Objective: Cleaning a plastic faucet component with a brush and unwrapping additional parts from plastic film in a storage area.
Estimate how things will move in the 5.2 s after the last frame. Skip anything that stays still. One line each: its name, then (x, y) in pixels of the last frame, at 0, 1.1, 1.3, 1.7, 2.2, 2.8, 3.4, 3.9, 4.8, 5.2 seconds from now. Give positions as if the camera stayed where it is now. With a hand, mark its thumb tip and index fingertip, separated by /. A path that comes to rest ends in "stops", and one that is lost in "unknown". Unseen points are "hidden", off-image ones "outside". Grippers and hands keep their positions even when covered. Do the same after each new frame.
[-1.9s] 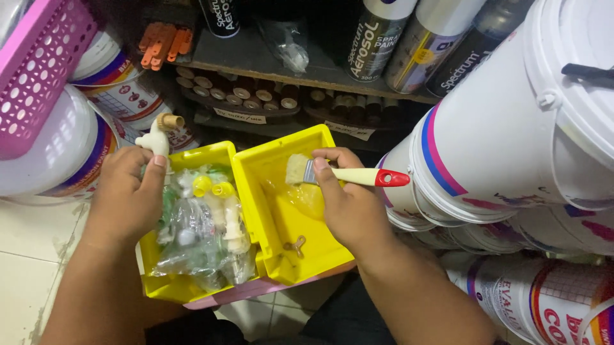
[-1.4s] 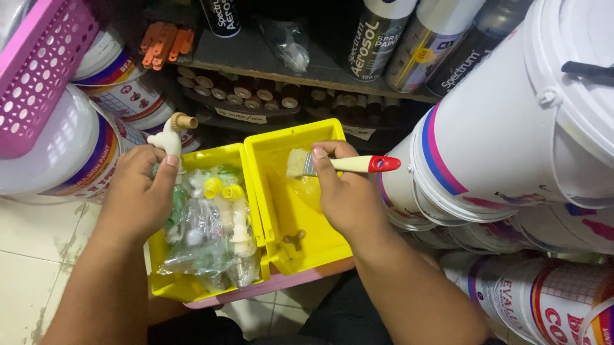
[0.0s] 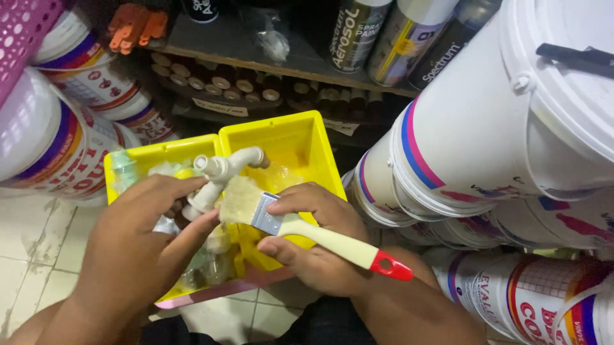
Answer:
white plastic faucet with brown nozzle: (221, 174) (231, 169) (231, 170) (224, 162) (212, 145) (236, 162) (233, 154) (231, 169) stops
paintbrush with red-tipped cream handle: (315, 235) (331, 216) (335, 224) (321, 240) (293, 226) (345, 217) (327, 229) (335, 215) (316, 240) (323, 236)
left hand: (213, 215)/(203, 183) (225, 208)/(215, 167) (226, 211)/(216, 170) (211, 207)/(203, 167) (209, 202)/(190, 161) (231, 205)/(220, 169) (224, 207)/(209, 167) (226, 219)/(208, 182) (227, 221)/(211, 185) (232, 224)/(213, 190)
right hand: (265, 245)/(272, 211) (283, 227)/(299, 188) (288, 233)/(303, 192) (257, 252)/(272, 200) (234, 224)/(247, 186) (284, 222)/(301, 179) (278, 234)/(281, 195) (293, 213)/(298, 183) (271, 243)/(262, 221) (284, 231)/(272, 212)

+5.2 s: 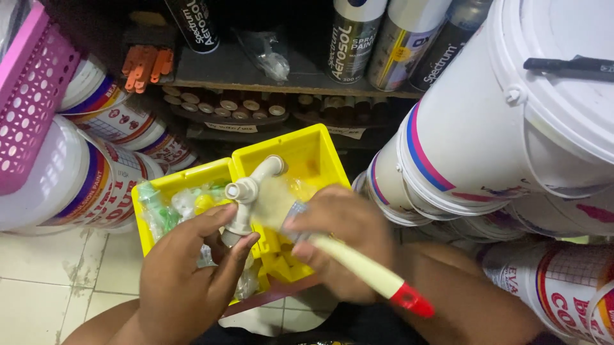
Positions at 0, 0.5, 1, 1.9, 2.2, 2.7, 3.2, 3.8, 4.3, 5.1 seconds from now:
paintbrush with red-tipped cream handle: (336, 251) (321, 261) (319, 265) (333, 250) (316, 278) (315, 274) (320, 262) (324, 245) (317, 262) (326, 254)
left hand: (252, 242)/(231, 213) (249, 246)/(232, 216) (244, 247)/(224, 218) (251, 250)/(227, 219) (240, 257)/(232, 220) (240, 253)/(228, 221) (245, 247)/(222, 218) (245, 247)/(221, 218) (244, 248)/(224, 220) (251, 250)/(229, 225)
right hand: (299, 250)/(287, 232) (293, 260)/(280, 238) (287, 268)/(271, 245) (300, 249)/(289, 228) (281, 287)/(269, 266) (280, 283)/(267, 256) (286, 266)/(272, 241) (289, 245)/(279, 219) (280, 256)/(272, 239) (293, 244)/(283, 228)

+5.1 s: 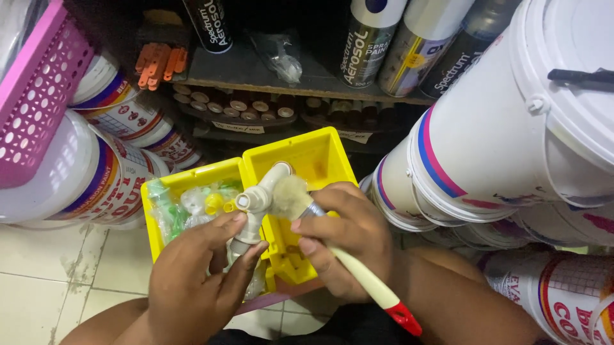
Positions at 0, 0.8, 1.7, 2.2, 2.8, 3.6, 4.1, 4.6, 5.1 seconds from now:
white plastic faucet with brown nozzle: (257, 201) (256, 200) (267, 207) (259, 206) (259, 201) (263, 203) (254, 205) (251, 225) (257, 222)
paintbrush with red-tipped cream handle: (341, 255) (340, 260) (363, 256) (349, 279) (330, 204) (319, 166) (314, 154) stops
clear plastic bag: (306, 192) (306, 192) (306, 192) (306, 192) (306, 192) (306, 192) (306, 192) (306, 192) (282, 190)
left hand: (261, 250)/(241, 224) (261, 250)/(243, 220) (270, 250)/(253, 227) (257, 250)/(243, 228) (264, 247)/(242, 224) (267, 248)/(248, 225) (243, 240)/(228, 218) (233, 248)/(222, 227) (250, 241)/(235, 232)
right hand: (307, 245)/(297, 228) (311, 247)/(297, 232) (324, 253)/(313, 232) (309, 274)/(295, 261) (307, 209)/(305, 191) (314, 156)/(334, 118) (302, 250)/(302, 251) (298, 251)/(298, 245) (297, 238)/(311, 221)

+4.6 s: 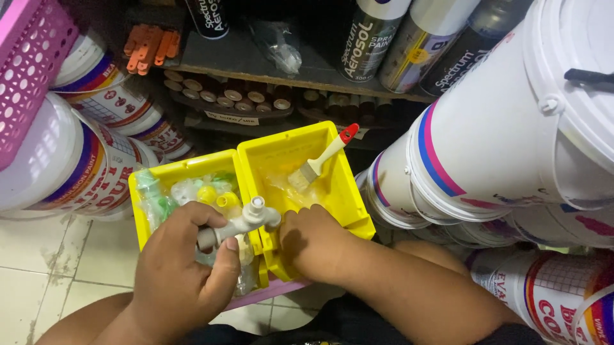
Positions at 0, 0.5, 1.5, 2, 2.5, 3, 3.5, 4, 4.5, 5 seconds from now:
white plastic faucet with brown nozzle: (248, 220) (254, 218) (316, 224) stops
clear plastic bag: (296, 192) (288, 187) (282, 144) (253, 172) (253, 178) (258, 173) (255, 160) (275, 161) (286, 168) (275, 177)
left hand: (228, 244)/(217, 222) (245, 237)/(230, 228) (271, 234)/(259, 212) (210, 195)/(179, 151) (189, 187)/(188, 180) (179, 188)/(179, 186) (172, 190)/(171, 190) (212, 210)/(206, 206) (234, 228)/(232, 217) (216, 205)/(209, 201)
right hand: (293, 247)/(292, 241) (292, 234)/(307, 217) (305, 191)/(296, 172) (299, 184)/(290, 162) (299, 174)/(306, 164) (312, 169)/(315, 141) (309, 155)/(308, 147) (331, 142)/(309, 128) (309, 154)/(312, 153) (309, 162)/(324, 169)

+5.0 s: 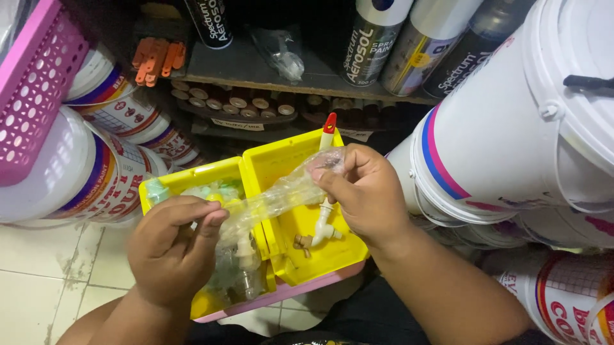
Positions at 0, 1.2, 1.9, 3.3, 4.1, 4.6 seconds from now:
clear plastic bag: (278, 195) (260, 171) (284, 167) (248, 163) (255, 176) (256, 178)
left hand: (224, 214)/(217, 210) (186, 192)/(179, 184) (192, 195)/(184, 192) (139, 182)/(132, 185) (162, 187)/(155, 189) (162, 188)/(154, 191)
right hand: (313, 170)/(328, 177) (320, 152)/(328, 158) (349, 153)/(347, 138) (319, 168)/(316, 159) (344, 149)/(315, 142) (338, 140)/(330, 146)

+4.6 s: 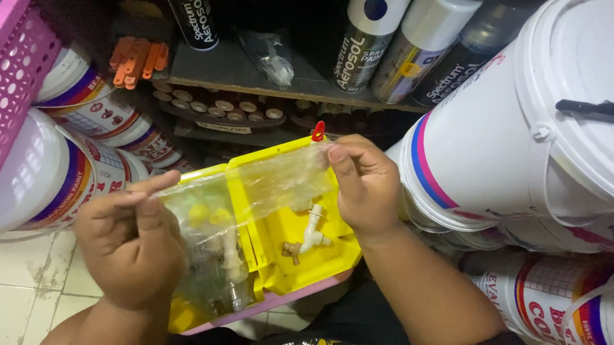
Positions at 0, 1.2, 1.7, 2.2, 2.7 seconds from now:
clear plastic bag: (248, 189) (237, 187) (244, 164) (218, 171) (211, 164)
left hand: (147, 200)/(138, 203) (269, 269)/(240, 254) (250, 240)/(252, 236) (248, 243)/(245, 235) (238, 228)/(238, 230)
right hand: (332, 151)/(323, 155) (277, 247)/(277, 241) (256, 250)/(267, 229) (269, 226)/(264, 214) (277, 205)/(273, 194)

